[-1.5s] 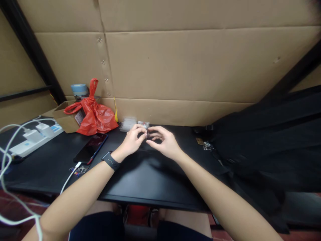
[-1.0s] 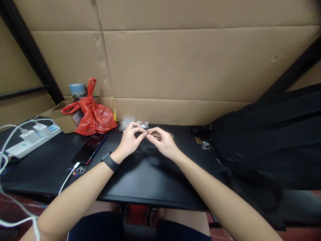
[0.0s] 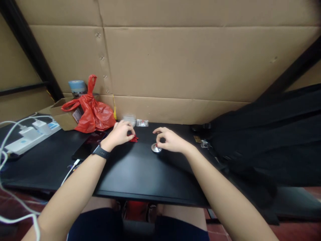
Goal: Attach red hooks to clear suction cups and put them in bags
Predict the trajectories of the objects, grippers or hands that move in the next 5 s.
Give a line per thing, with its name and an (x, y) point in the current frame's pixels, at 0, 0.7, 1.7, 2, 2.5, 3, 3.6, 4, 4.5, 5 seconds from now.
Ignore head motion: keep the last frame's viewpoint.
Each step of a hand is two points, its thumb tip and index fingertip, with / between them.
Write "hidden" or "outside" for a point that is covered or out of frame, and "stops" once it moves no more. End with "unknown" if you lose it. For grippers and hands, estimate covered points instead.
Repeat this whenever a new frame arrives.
clear suction cup: (156, 149) (156, 150) (156, 150) (156, 150) (156, 150) (156, 150) (156, 150) (156, 150) (156, 151) (150, 137)
small red hook: (156, 146) (156, 149) (156, 149) (156, 149) (156, 149) (156, 149) (156, 149) (156, 149) (158, 145) (152, 137)
clear suction cup: hidden (168, 134) (164, 130) (149, 131) (148, 132) (147, 132) (148, 134) (153, 140) (147, 140) (149, 137)
small red hook: hidden (137, 139) (142, 133) (145, 132) (145, 132) (146, 133) (148, 133) (151, 137) (146, 138) (147, 135)
left hand: (134, 135)/(135, 135) (135, 140)/(136, 140) (142, 133)/(143, 133) (145, 133)/(142, 129) (145, 133)/(144, 129) (144, 134)/(146, 131) (146, 132)/(146, 131) (151, 140)/(150, 138) (146, 138)/(146, 139) (146, 135)/(147, 136)
right hand: (157, 145)/(159, 147) (168, 137)/(165, 133) (163, 133)/(164, 128) (149, 137)/(151, 128) unknown

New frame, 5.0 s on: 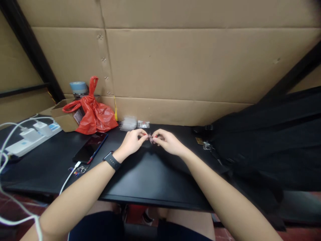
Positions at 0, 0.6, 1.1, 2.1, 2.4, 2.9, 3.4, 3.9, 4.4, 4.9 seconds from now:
clear suction cup: (152, 139) (152, 137) (156, 134) (167, 140) (164, 146) (160, 147) (157, 147) (157, 146) (157, 147) (155, 140)
small red hook: (154, 139) (157, 137) (159, 135) (170, 139) hidden hidden hidden hidden hidden hidden
clear suction cup: (150, 139) (151, 138) (154, 134) (164, 141) (162, 147) (159, 149) (156, 148) (155, 147) (156, 148) (154, 142)
small clear plastic bag: hidden hidden (130, 125) (156, 148) (156, 146) (154, 145) (153, 146) (152, 144) (154, 148) (153, 145)
left hand: (148, 137)/(148, 138) (149, 137)/(150, 138) (128, 131)/(130, 127) (155, 153)/(155, 142) (156, 152)/(157, 142) (156, 153)/(158, 139) (155, 156)/(158, 138) (155, 156)/(158, 137) (155, 158)/(159, 138) (155, 157)/(158, 133)
right hand: (152, 139)/(154, 140) (151, 137)/(150, 132) (154, 138)/(154, 130) (165, 147)/(161, 141) (163, 155)/(163, 149) (164, 153)/(158, 149) (162, 145)/(160, 148) (160, 152)/(161, 152) (161, 153)/(163, 150) (155, 143)/(156, 139)

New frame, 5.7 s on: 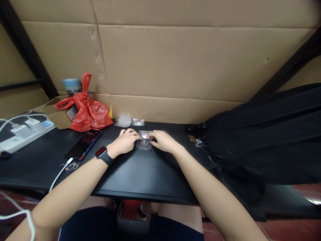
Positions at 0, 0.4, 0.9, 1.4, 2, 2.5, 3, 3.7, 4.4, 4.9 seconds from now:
small clear plastic bag: (144, 140) (146, 135) (142, 138) (141, 141) (135, 139) (139, 123) (145, 122) stops
clear suction cup: hidden hidden hidden hidden hidden hidden (162, 133) (148, 127) (141, 130) (147, 141)
small red hook: hidden hidden hidden hidden hidden hidden (127, 135) (137, 130) (139, 130) (148, 139)
left hand: (131, 141)/(142, 140) (139, 137)/(139, 138) (143, 137)/(143, 136) (139, 138)/(142, 129) (140, 141)/(148, 135) (125, 132)/(128, 131) (127, 135)/(127, 136) (138, 131)/(138, 130) (141, 132)/(141, 133) (132, 129)/(133, 129)
right hand: (152, 142)/(148, 141) (152, 138)/(151, 140) (150, 139)/(148, 136) (150, 138)/(149, 133) (153, 141)/(147, 137) (152, 128)/(150, 124) (162, 135)/(161, 131) (150, 134)/(148, 125) (141, 134)/(143, 133) (149, 136)/(150, 139)

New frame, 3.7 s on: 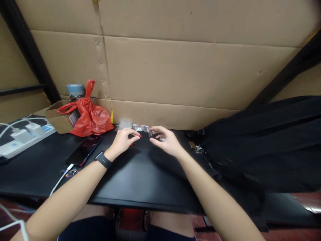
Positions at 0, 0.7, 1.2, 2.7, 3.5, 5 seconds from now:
clear suction cup: (151, 134) (144, 136) (149, 147) (153, 153) stops
small red hook: (140, 137) (142, 137) (150, 146) (153, 151) stops
clear suction cup: hidden hidden hidden (151, 137) (144, 138) (145, 137)
right hand: (152, 140)/(151, 131) (144, 141)/(146, 139) (151, 143)/(152, 145) (152, 143)/(153, 135) (142, 146)/(145, 140) (144, 145)/(148, 138)

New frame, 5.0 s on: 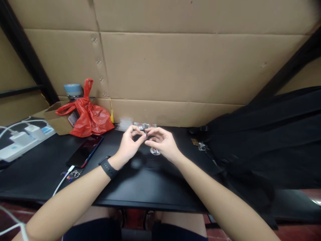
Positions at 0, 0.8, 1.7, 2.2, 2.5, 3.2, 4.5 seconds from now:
clear suction cup: (155, 151) (155, 151) (154, 150) (148, 141) (148, 141) (153, 138) (166, 145)
small red hook: (156, 150) (156, 150) (154, 147) (149, 141) hidden hidden (166, 144)
clear suction cup: (146, 135) (145, 136) (146, 143) (147, 140) (147, 140) (151, 138) (163, 146)
small red hook: (145, 135) (144, 136) (145, 142) (145, 140) (145, 139) (146, 138) hidden
left hand: (147, 136)/(140, 133) (144, 138)/(142, 134) (144, 142)/(146, 143) (145, 139)/(147, 140) (146, 138)/(147, 140) (137, 134)/(136, 133) (153, 159)/(157, 152)
right hand: (145, 144)/(149, 136) (148, 136)/(147, 140) (154, 150)/(154, 149) (147, 139)/(150, 140) (147, 137)/(149, 138) (149, 138)/(149, 133) (166, 151)/(160, 145)

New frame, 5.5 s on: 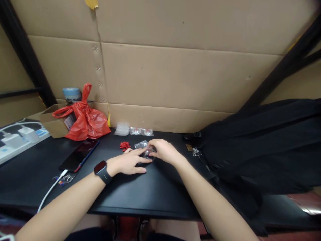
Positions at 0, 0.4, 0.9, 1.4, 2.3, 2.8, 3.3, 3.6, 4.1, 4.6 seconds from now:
small clear plastic bag: (143, 147) (145, 149) (147, 149) (146, 149) (144, 146) (145, 151) (146, 150) (145, 150) (155, 137) (167, 137)
left hand: (145, 172)/(153, 162) (145, 166)/(150, 160) (146, 161)/(149, 146) (141, 150)/(141, 151) (139, 148)/(143, 143) stops
right hand: (151, 155)/(149, 150) (149, 149)/(147, 146) (149, 153)/(146, 145) (153, 151)/(151, 150) (149, 148)/(145, 143) (146, 159)/(144, 149) (144, 157)/(144, 150) (145, 155)/(144, 150) (155, 143)/(155, 136) (171, 137)/(170, 133)

